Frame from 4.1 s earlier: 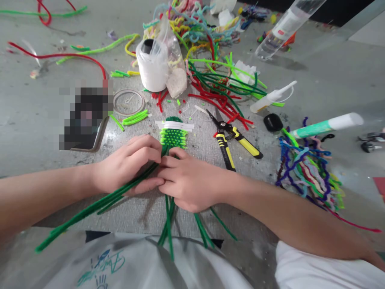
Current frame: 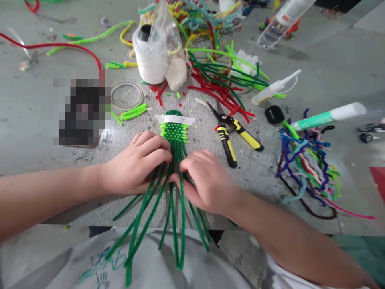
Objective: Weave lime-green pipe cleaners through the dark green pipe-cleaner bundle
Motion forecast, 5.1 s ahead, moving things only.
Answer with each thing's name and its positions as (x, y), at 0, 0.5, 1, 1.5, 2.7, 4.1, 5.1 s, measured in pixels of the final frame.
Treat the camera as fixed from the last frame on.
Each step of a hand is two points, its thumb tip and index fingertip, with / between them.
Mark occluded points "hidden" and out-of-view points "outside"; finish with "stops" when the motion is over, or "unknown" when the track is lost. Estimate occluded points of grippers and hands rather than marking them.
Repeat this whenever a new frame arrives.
left hand: (173, 175)/(168, 165) (168, 172)/(171, 172) (169, 170)/(176, 174) (167, 167)/(175, 170) (166, 172)/(174, 171) (166, 165)/(174, 166) (164, 160)/(158, 151)
right hand: (177, 173)/(177, 177) (176, 171)/(177, 180) (183, 171)/(179, 184) (186, 175)/(186, 182) (167, 177)/(183, 168) (176, 171)/(181, 164) (165, 156)/(158, 152)

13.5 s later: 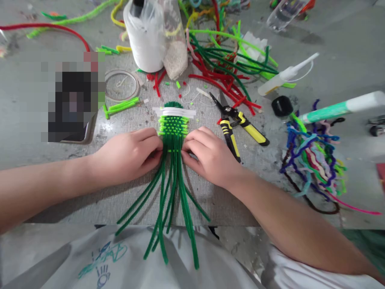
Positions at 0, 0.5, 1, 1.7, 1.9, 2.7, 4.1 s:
short lime-green pipe cleaner: (172, 151) (172, 148) (172, 148) (172, 143) (172, 141) (172, 139) (171, 136)
left hand: (156, 150)/(155, 155) (157, 149)/(157, 150) (155, 147)/(156, 152) (155, 142)/(155, 146) (157, 139)/(155, 144) (157, 138)/(153, 146) (158, 153)/(165, 152)
right hand: (181, 149)/(181, 159) (180, 147)/(180, 153) (180, 149)/(180, 154) (180, 141)/(183, 149) (180, 139)/(183, 146) (179, 137)/(181, 144) (176, 137)/(175, 139)

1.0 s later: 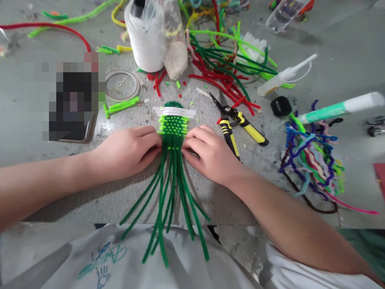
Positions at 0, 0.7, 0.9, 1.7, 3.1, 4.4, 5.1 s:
short lime-green pipe cleaner: (173, 148) (173, 142) (173, 140) (172, 139) (171, 136) (170, 137) (169, 134)
left hand: (156, 146)/(156, 152) (156, 142)/(156, 146) (157, 139)/(155, 144) (157, 138)/(154, 146) (159, 152)/(166, 152) (156, 147)/(154, 149) (159, 139)/(156, 142)
right hand: (180, 149)/(180, 154) (180, 141)/(183, 148) (181, 139)/(183, 145) (180, 137)/(181, 144) (176, 137)/(175, 139) (166, 140)/(168, 140) (170, 136)/(168, 141)

